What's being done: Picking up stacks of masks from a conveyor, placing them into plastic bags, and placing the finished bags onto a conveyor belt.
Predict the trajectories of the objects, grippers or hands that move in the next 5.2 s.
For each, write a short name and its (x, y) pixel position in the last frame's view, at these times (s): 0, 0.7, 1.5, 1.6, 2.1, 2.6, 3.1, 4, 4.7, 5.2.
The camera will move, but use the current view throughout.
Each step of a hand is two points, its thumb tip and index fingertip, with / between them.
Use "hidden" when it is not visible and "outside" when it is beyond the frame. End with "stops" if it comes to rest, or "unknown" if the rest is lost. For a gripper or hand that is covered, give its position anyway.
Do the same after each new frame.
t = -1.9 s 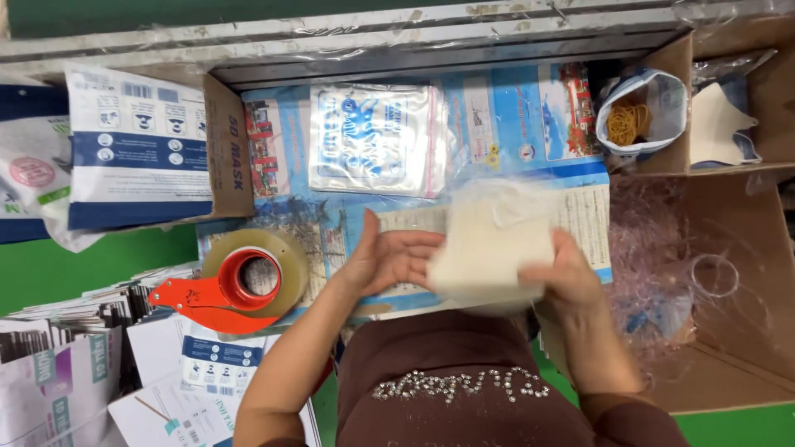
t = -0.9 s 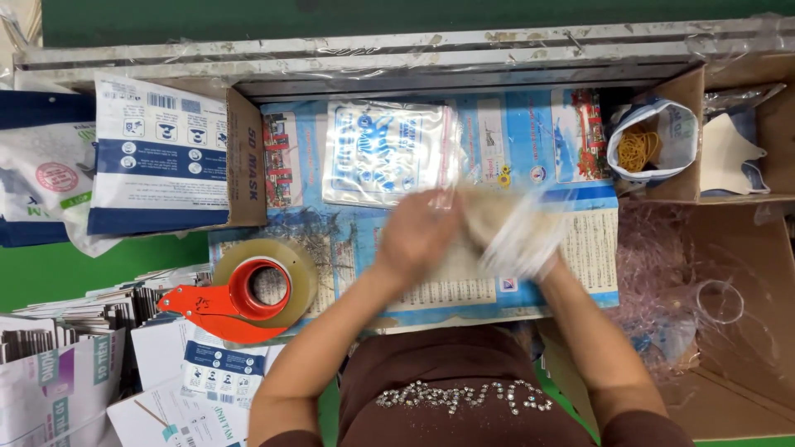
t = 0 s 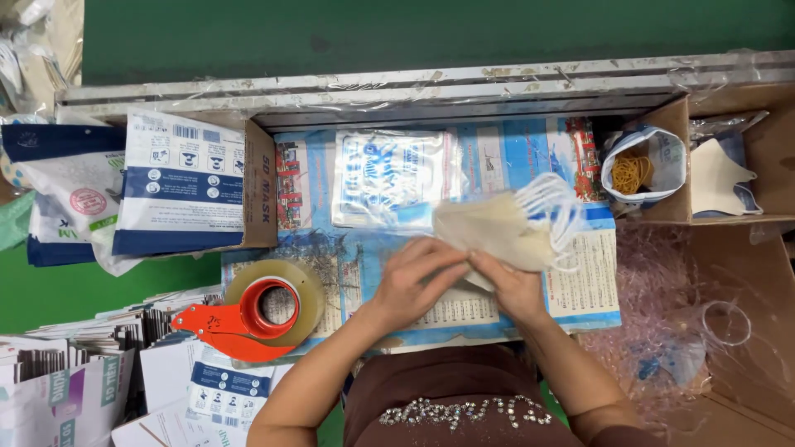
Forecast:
stack of cream face masks: (499, 231) (475, 283) (461, 279) (467, 279) (479, 320) (472, 313) (471, 302) (471, 326) outside outside
clear plastic bag: (429, 230) (471, 289) (461, 270) (466, 271) (478, 302) (474, 297) (475, 291) (473, 326) outside outside
left hand: (462, 274)/(465, 251) (488, 307)/(481, 266) (430, 245)/(443, 261) (440, 257)/(453, 256) (476, 296)/(464, 230) (470, 284)/(461, 221) (469, 269)/(480, 246) (432, 285)/(449, 288) (442, 216)/(450, 200) (507, 264)/(510, 252)
right hand: (478, 256)/(478, 233) (468, 296)/(464, 267) (577, 236)/(599, 214) (574, 247)/(590, 237) (473, 250)/(475, 223) (481, 238)/(484, 225) (656, 348)/(665, 352) (553, 285)/(547, 281) (513, 228)/(509, 218) (515, 226)/(513, 217)

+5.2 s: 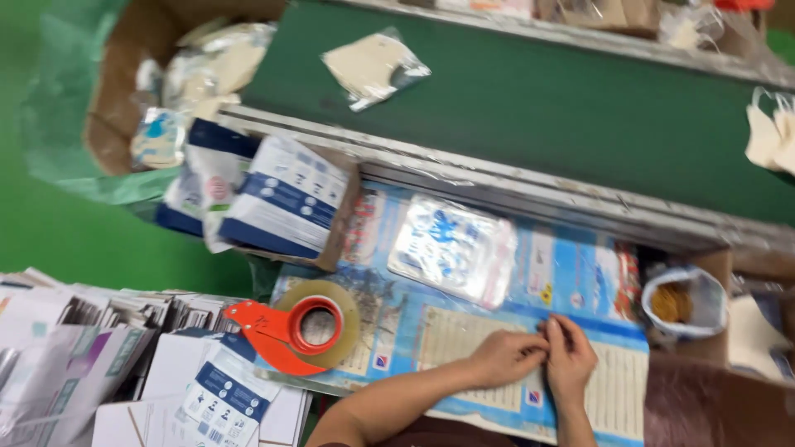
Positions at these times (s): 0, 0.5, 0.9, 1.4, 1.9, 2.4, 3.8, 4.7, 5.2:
stack of cream face masks: (773, 134) (773, 134) (773, 134) (773, 134) (724, 109) (506, 291) (493, 368) (522, 261) (526, 306)
clear plastic bag: hidden hidden hidden (484, 227) (484, 227) (484, 227) (484, 227) (464, 224) (493, 269)
left hand: (543, 354)/(547, 344) (540, 354)/(545, 347) (543, 350)/(549, 342) (544, 356)/(548, 350) (541, 360)/(546, 358) (485, 318)/(486, 295) (477, 379)/(491, 355) (468, 242)/(470, 239) (486, 333)/(490, 323)
right hand: (553, 324)/(552, 317) (555, 319)/(555, 312) (559, 321)/(559, 314) (573, 169)/(628, 119) (711, 142)/(724, 131) (521, 337)/(534, 291) (487, 358)/(495, 329) (499, 281)/(502, 278) (500, 323)/(506, 298)

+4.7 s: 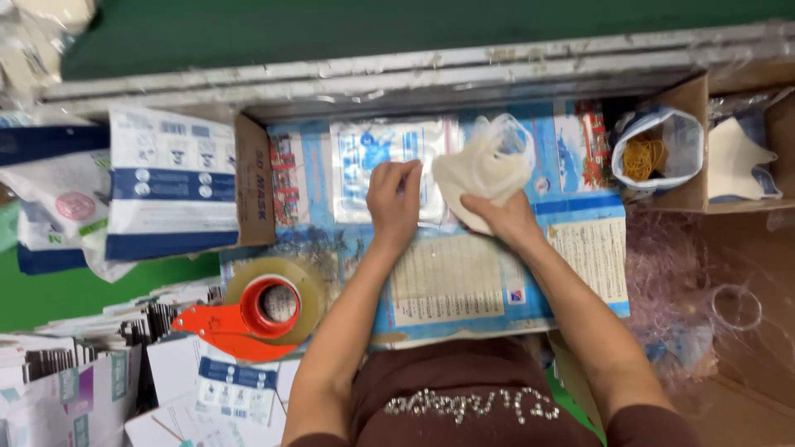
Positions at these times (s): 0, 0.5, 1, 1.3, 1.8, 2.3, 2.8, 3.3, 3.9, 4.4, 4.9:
stack of cream face masks: (484, 171) (498, 238) (492, 320) (476, 301) (481, 278) (487, 362) (486, 326) (575, 342) (554, 359) (472, 258) outside
clear plastic bag: (391, 171) (432, 246) (483, 328) (473, 311) (479, 278) (482, 353) (484, 322) (578, 333) (556, 359) (468, 257) outside
left hand: (417, 170)/(417, 165) (460, 278)/(462, 267) (487, 324)/(489, 294) (477, 321)/(481, 277) (462, 276)/(434, 281) (470, 295)/(457, 232) (454, 288)/(457, 250) (499, 280)/(514, 256) (433, 310)/(449, 314) (370, 235)/(369, 228) (366, 201)/(359, 185)
right hand: (467, 197)/(470, 190) (475, 255)/(476, 220) (457, 318)/(453, 288) (461, 309)/(455, 283) (583, 254)/(594, 251) (469, 255)/(471, 230) (663, 227)/(666, 225) (607, 304)/(601, 284) (564, 300)/(552, 298) (595, 211)/(601, 197) outside

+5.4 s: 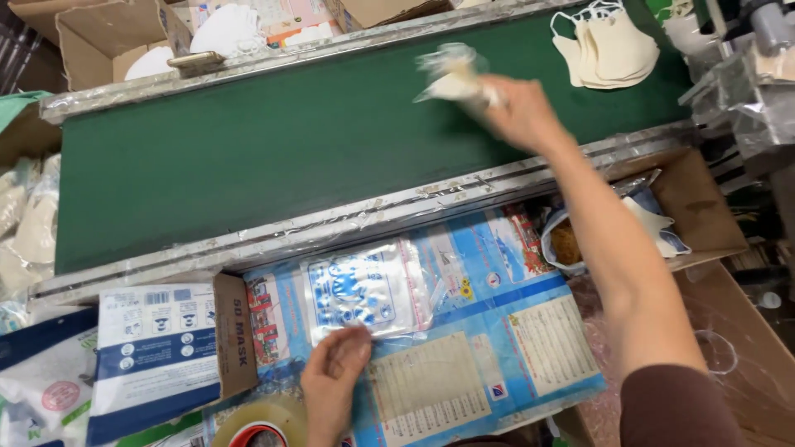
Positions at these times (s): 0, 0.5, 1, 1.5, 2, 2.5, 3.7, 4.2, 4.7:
stack of cream face masks: (457, 82) (426, 389) (438, 379) (428, 404) (439, 426) (458, 443) (449, 345) (452, 360) (451, 407)
clear plastic bag: (366, 293) (366, 293) (366, 293) (366, 293) (366, 293) (366, 293) (350, 327) (369, 359) (396, 409)
left hand: (362, 351)/(352, 329) (422, 408)/(405, 350) (408, 430)/(421, 383) (435, 430)/(432, 405) (438, 437)/(435, 400) (454, 444)/(455, 419) (404, 380)/(403, 369) (385, 382)/(384, 370) (405, 422)/(386, 360)
right hand: (486, 110)/(475, 84) (443, 418)/(442, 346) (452, 412)/(450, 370) (435, 419)/(430, 376) (438, 416)/(430, 381) (442, 428)/(424, 383) (438, 366)/(427, 340) (441, 382)/(434, 342) (436, 425)/(436, 379)

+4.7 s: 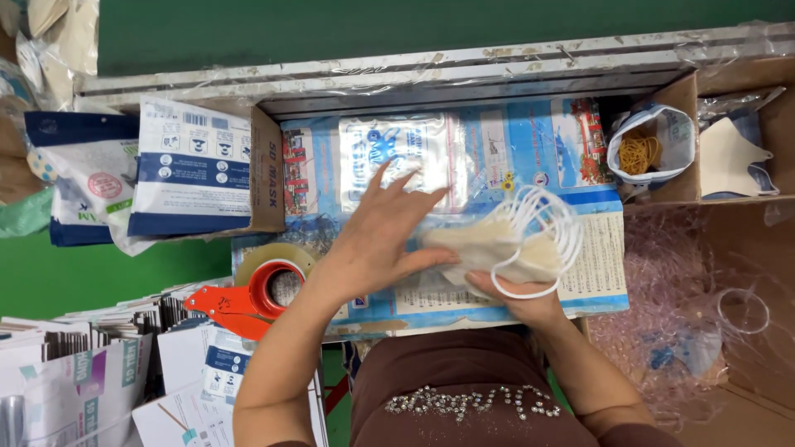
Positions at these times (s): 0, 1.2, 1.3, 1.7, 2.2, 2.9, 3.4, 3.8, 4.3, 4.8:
stack of cream face masks: (503, 248) (481, 273) (485, 276) (481, 276) (475, 281) (475, 302) (480, 277) (513, 304) (504, 333) (491, 278)
clear plastic bag: (441, 248) (471, 283) (480, 287) (479, 276) (474, 277) (471, 286) (473, 271) (508, 294) (499, 333) (486, 275)
left hand: (453, 252)/(446, 188) (476, 296)/(479, 250) (479, 294)/(477, 251) (459, 272)/(466, 260) (475, 279)/(486, 265) (471, 275)/(462, 220) (446, 252)/(461, 236) (481, 268)/(501, 261) (437, 290)/(450, 295) (436, 266)/(427, 258)
right hand: (474, 276)/(483, 237) (465, 303)/(458, 286) (494, 294)/(476, 280) (500, 272)/(497, 260) (487, 259)/(492, 245) (474, 237)/(473, 212) unknown

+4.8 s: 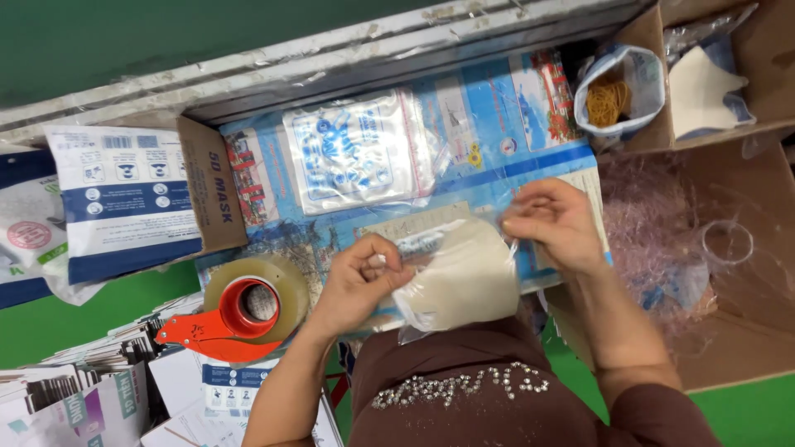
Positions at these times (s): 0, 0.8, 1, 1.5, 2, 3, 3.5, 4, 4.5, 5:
stack of cream face masks: hidden outside outside (429, 244) (446, 244) (468, 254) (450, 135) (463, 214) (467, 286) (451, 282)
clear plastic bag: hidden (355, 148) (355, 148) (355, 148) (355, 148) (355, 148) (352, 156) (373, 218) (453, 294) (444, 279)
left hand: (402, 274)/(392, 266) (331, 236)/(326, 214) (333, 219)/(287, 180) (430, 267)/(411, 210) (423, 292)/(429, 258) (422, 235)/(426, 219) (379, 145)/(376, 144) (409, 250)/(406, 236) (466, 305)/(467, 275) (453, 281)/(448, 259)
right hand: (511, 231)/(511, 211) outside outside (439, 271)/(439, 211) (455, 287)/(457, 244) (457, 238)/(452, 209) (432, 170)/(443, 141) (441, 231)/(444, 198) (448, 303)/(438, 273) (464, 281)/(461, 271)

